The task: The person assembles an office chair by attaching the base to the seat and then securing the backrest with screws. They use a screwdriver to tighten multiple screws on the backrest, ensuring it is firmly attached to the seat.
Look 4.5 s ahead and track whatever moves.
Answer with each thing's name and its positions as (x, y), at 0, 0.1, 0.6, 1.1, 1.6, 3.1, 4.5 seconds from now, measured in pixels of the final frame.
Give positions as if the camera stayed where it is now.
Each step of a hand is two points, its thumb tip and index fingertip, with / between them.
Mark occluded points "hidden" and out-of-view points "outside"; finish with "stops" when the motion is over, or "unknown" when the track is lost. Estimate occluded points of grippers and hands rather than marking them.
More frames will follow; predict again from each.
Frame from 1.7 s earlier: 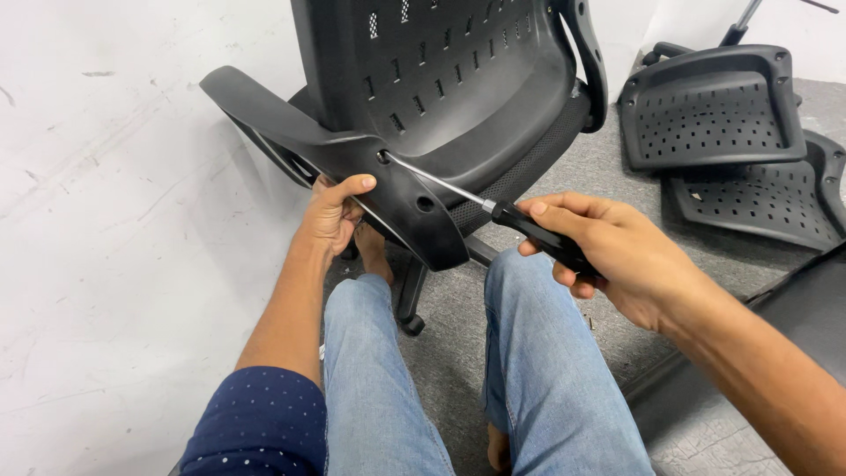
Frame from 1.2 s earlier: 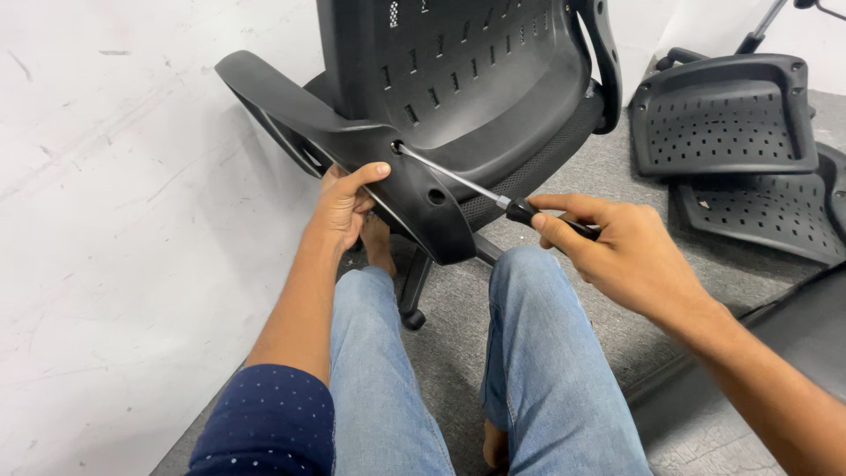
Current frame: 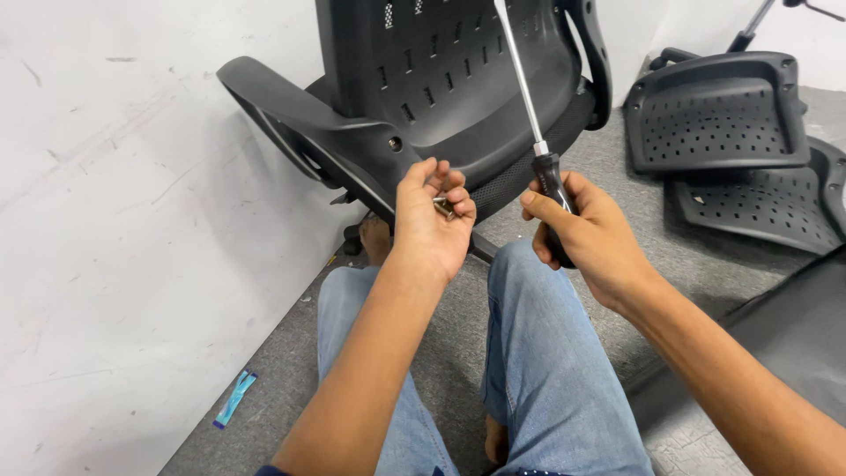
black-handled screwdriver: (542, 152) (536, 154) (548, 155) (525, 155) (523, 152) (649, 118) (578, 155)
black office chair: (443, 119) (443, 119) (443, 123) (431, 124) (449, 126) (442, 116) (405, 145)
left hand: (426, 161)/(441, 170) (452, 149)/(465, 160) (449, 152)/(474, 158) (443, 163)/(455, 175) (389, 168)/(405, 172) (533, 156)/(519, 139) (527, 144)/(507, 144)
right hand: (529, 198)/(533, 196) (528, 199)/(531, 197) (521, 193)/(536, 196) (487, 196)/(510, 197) (484, 196)/(506, 200) (608, 137)/(625, 146) (570, 153)/(546, 153)

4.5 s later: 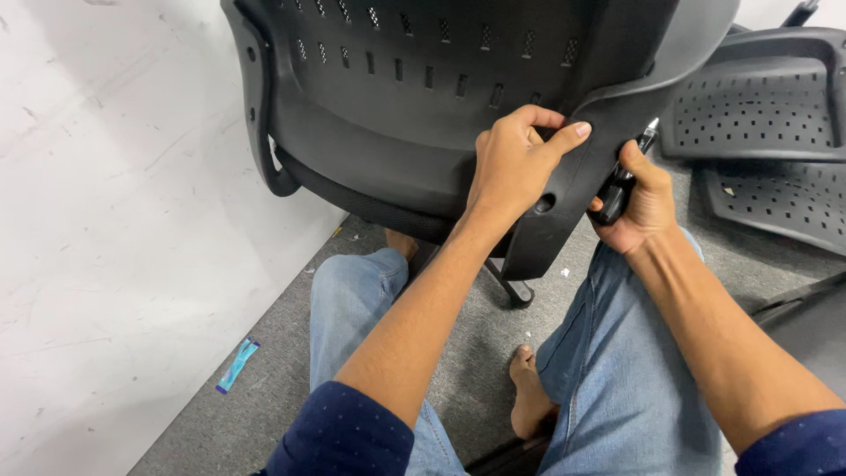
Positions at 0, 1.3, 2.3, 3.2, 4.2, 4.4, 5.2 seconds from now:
black-handled screwdriver: (641, 143) (631, 154) (633, 148) (632, 147) (599, 212) (603, 211) hidden
black office chair: (443, 126) (433, 126) (434, 120) (435, 121) (429, 126) (431, 129) (439, 143)
left hand: (587, 129)/(558, 127) (502, 128)/(530, 137) (592, 136)/(580, 126) (577, 132)/(567, 119) (578, 143)/(558, 122) (578, 147)/(563, 136) (632, 140)/(617, 136)
right hand: (633, 141)/(600, 137) (634, 151)/(591, 146) (632, 149)/(585, 144) (627, 145)/(586, 142) (596, 167)/(579, 163) (603, 163)/(586, 159) (656, 133)/(630, 142)

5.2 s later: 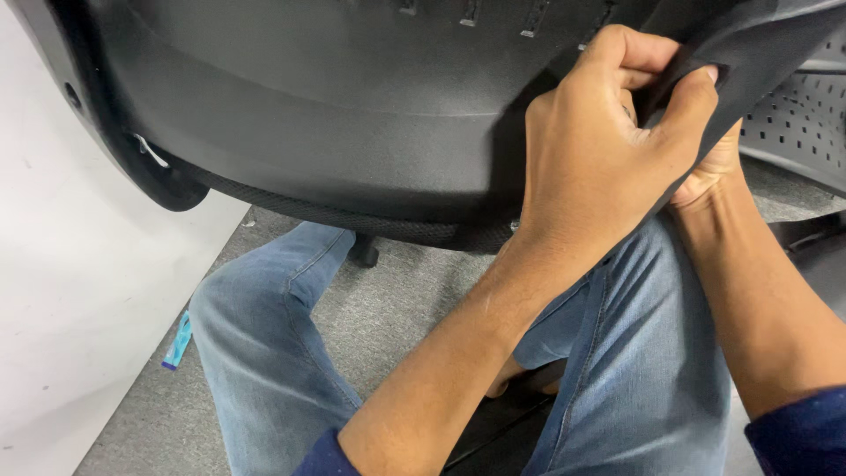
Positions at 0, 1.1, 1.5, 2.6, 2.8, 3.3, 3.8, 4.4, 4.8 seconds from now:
black-handled screwdriver: hidden hidden hidden outside (793, 3) outside outside outside (692, 110)
black office chair: (397, 93) (407, 92) (400, 87) (404, 17) outside outside outside outside (404, 7)
left hand: (700, 87)/(670, 79) (762, 61)/(716, 56) (748, 65)/(695, 75) (694, 39)/outside (673, 30)/outside (654, 16)/outside outside (668, 1)/outside outside
right hand: (701, 63)/(660, 76) (731, 67)/(671, 64) (748, 45)/(674, 40) (691, 60)/(680, 49) (691, 57)/(701, 58) (690, 50)/(704, 55) (804, 151)/(776, 144) (787, 109)/(792, 125) (696, 38)/(679, 33)

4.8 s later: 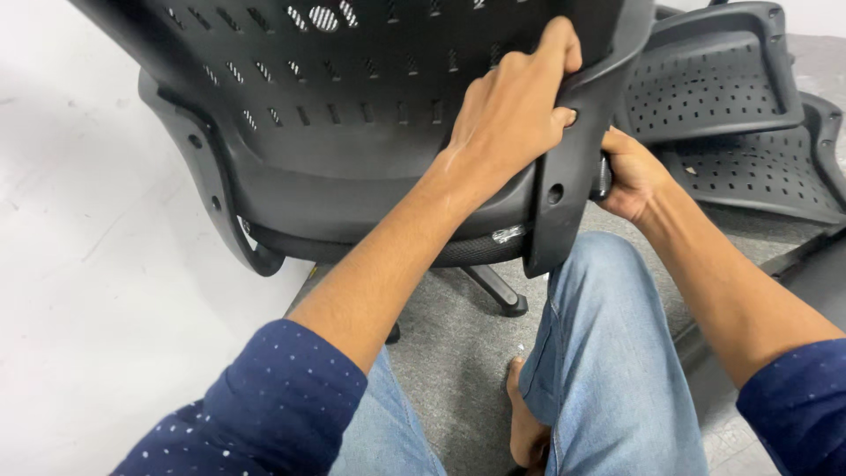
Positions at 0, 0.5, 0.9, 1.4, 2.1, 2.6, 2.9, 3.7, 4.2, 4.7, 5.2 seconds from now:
black-handled screwdriver: (603, 175) hidden hidden hidden hidden hidden (593, 156) (624, 108) (636, 105) (645, 103) (638, 113)
black office chair: (383, 139) (385, 167) (376, 173) (379, 177) (381, 184) (382, 181) (380, 174) (375, 162) (378, 149) (384, 147) (383, 139)
left hand: (566, 108)/(564, 55) (560, 150)/(544, 136) (547, 150)/(530, 146) (560, 146)/(542, 135) (573, 140)/(551, 139) (571, 142)/(552, 135) (566, 140)/(551, 134) (537, 182)/(505, 162) (563, 197)/(517, 162) (574, 199)/(534, 161) (598, 113)/(616, 23)
right hand: (588, 129)/(577, 127) (589, 158)/(573, 164) (573, 155)/(557, 155) (585, 124)/(547, 123) (533, 145)/(541, 140) (579, 125)/(552, 134) (602, 156)/(549, 129) (561, 170)/(565, 149) (573, 162)/(577, 146) (584, 156)/(587, 139) (579, 163)/(582, 144)

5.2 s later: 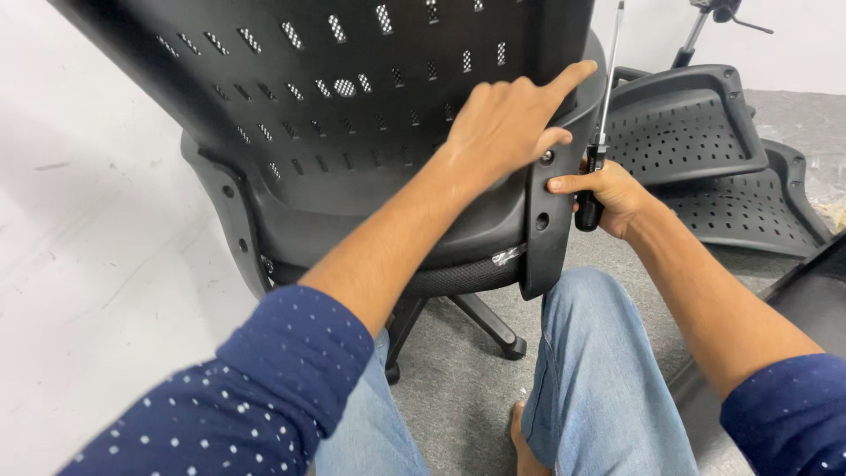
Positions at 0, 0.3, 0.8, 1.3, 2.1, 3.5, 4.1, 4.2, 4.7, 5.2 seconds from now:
black-handled screwdriver: (599, 143) (597, 143) (613, 165) (603, 257) (591, 252) (599, 240) (609, 234) (607, 233) (600, 231) (603, 221)
black office chair: (383, 165) (383, 150) (389, 144) (384, 137) stops
silver screw: (546, 157) (546, 157) (546, 157) (546, 157) (541, 138) (542, 130) stops
left hand: (563, 143)/(573, 72) (541, 146)/(567, 78) (543, 129)/(551, 99) (537, 122)/(554, 81) (534, 120)/(556, 68) (535, 114)/(554, 67) (535, 113)/(557, 61) (536, 113)/(556, 59) (531, 113)/(555, 60) (536, 114)/(552, 67)
right hand: (552, 185)/(555, 169) (550, 185)/(556, 167) (571, 193)/(582, 198) (602, 282)/(612, 272) (603, 266)/(586, 279) (613, 246)/(590, 273) (607, 259)/(625, 235) (603, 258)/(620, 239) (600, 247)/(606, 248) (617, 220)/(599, 244)

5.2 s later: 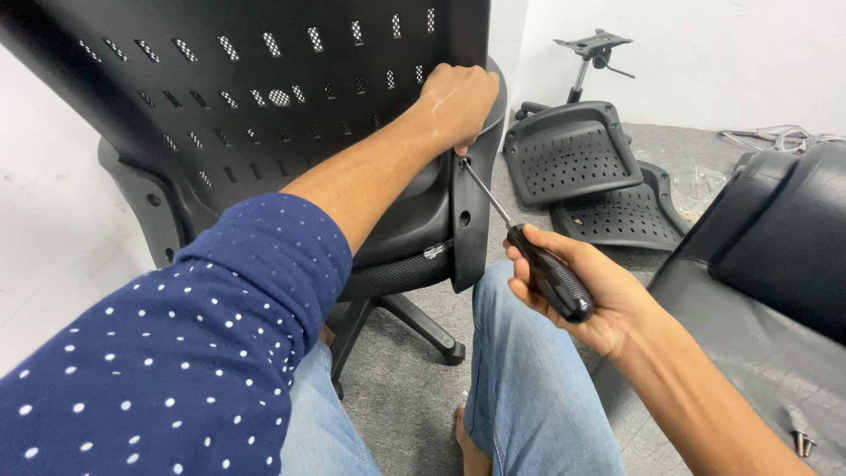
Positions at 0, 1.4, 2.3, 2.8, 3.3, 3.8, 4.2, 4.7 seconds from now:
black-handled screwdriver: (514, 231) (518, 236) (515, 231) (522, 237) (476, 246) (486, 231) (478, 205) (468, 205)
black office chair: (317, 163) (318, 162) (314, 163) (307, 202) stops
silver screw: hidden hidden hidden (446, 240) (455, 270) (454, 268) (452, 232) (452, 223)
left hand: (457, 146)/(467, 108) (459, 140)/(470, 105) (462, 136)/(469, 107) (445, 206)/(451, 209) (447, 261)/(454, 240) (434, 265)/(444, 256) (410, 247)/(436, 255) (404, 231)/(432, 246)
right hand: (524, 230)/(513, 251) (530, 230)/(509, 251) (531, 234)/(505, 245) (490, 259)/(498, 251) (451, 282)/(465, 259) (453, 269)/(473, 245) (450, 235)/(473, 215) (457, 225)/(467, 211)

